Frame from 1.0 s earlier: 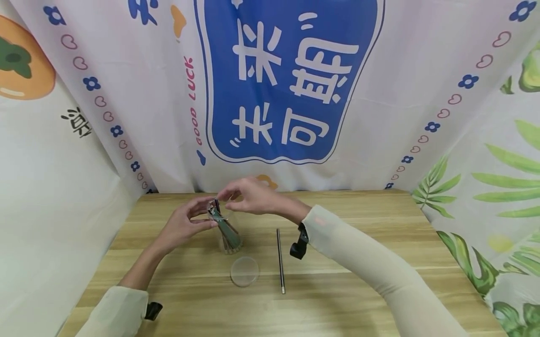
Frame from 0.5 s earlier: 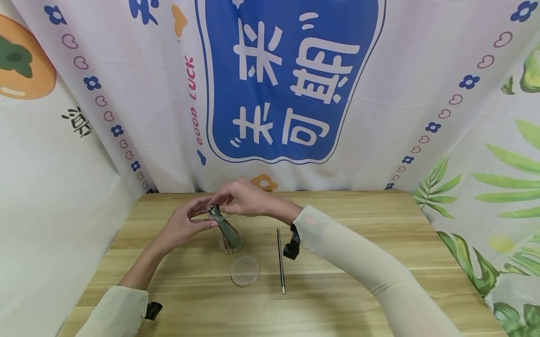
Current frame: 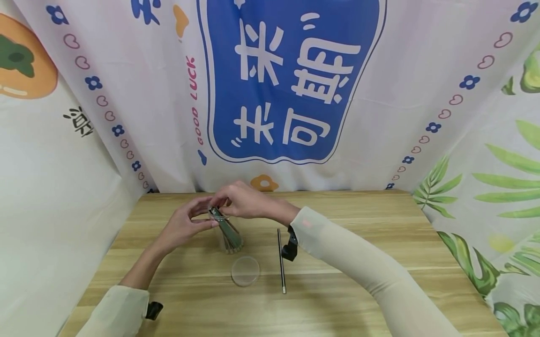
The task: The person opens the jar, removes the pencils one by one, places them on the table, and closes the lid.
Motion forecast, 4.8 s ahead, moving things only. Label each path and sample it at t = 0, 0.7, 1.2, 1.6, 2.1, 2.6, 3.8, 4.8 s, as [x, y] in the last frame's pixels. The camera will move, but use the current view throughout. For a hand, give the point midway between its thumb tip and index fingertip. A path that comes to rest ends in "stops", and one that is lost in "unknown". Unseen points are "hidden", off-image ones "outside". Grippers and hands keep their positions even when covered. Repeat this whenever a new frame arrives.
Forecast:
red pencil: hidden hidden hidden hidden [226, 217] [231, 213] [236, 198] [249, 174]
right hand: [209, 209] [208, 209] [208, 209] [207, 207] [209, 200] [217, 190] [232, 171] [257, 144]

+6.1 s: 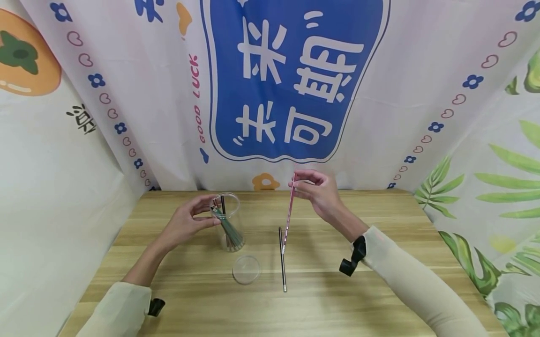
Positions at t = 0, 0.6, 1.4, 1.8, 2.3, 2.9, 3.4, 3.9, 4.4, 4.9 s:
red pencil: [289, 214] [293, 236] [292, 252] [292, 253] [291, 252] [289, 254] [288, 257] stops
right hand: [286, 177] [286, 203] [286, 220] [284, 219] [284, 220] [280, 223] [278, 228] stops

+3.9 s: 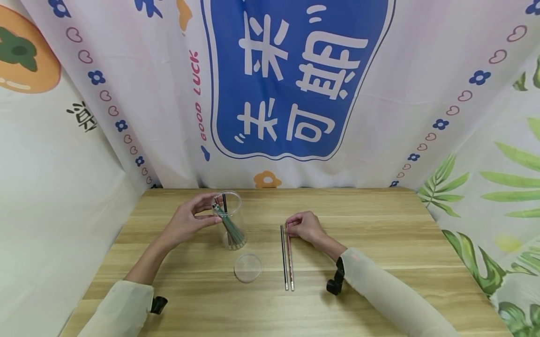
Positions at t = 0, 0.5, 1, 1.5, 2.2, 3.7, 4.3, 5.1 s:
right hand: [278, 227] [278, 229] [279, 228] [274, 219] [257, 207] [224, 199] [216, 201] [210, 206]

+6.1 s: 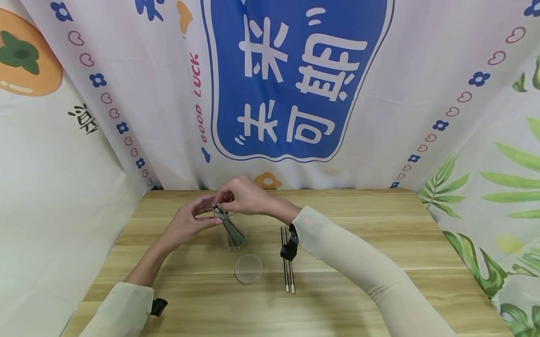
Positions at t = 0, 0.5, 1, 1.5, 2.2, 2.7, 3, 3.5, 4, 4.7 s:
teal pencil: hidden hidden hidden [229, 215] [235, 206] [239, 197] [242, 192] [250, 180] [266, 180] [285, 202]
right hand: [211, 206] [211, 205] [213, 202] [220, 194] [231, 181] [242, 170] [248, 163] [263, 153] [276, 148] [285, 166]

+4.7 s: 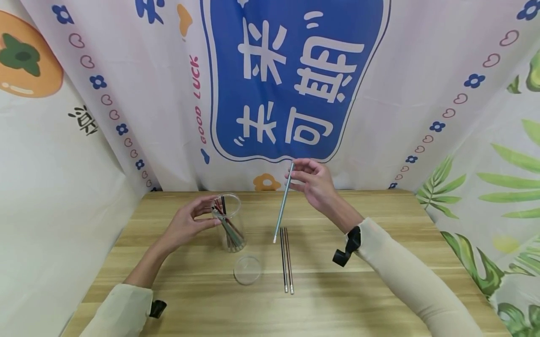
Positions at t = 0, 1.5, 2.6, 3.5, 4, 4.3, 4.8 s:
teal pencil: [284, 202] [300, 247] [297, 253] [295, 254] stops
right hand: [284, 167] [294, 215] [291, 221] [286, 224] [284, 227] stops

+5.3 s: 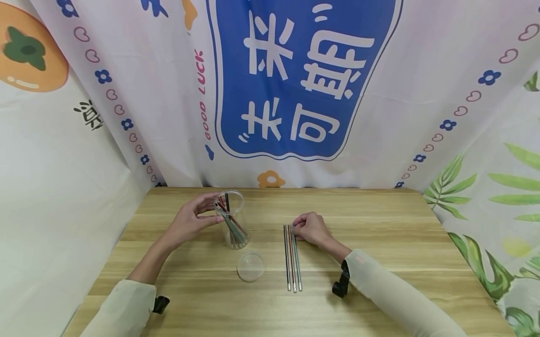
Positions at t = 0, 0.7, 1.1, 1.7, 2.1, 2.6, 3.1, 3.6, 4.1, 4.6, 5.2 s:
right hand: [285, 229] [277, 219] [261, 211] [240, 200] [229, 195] [221, 197] [215, 203] stops

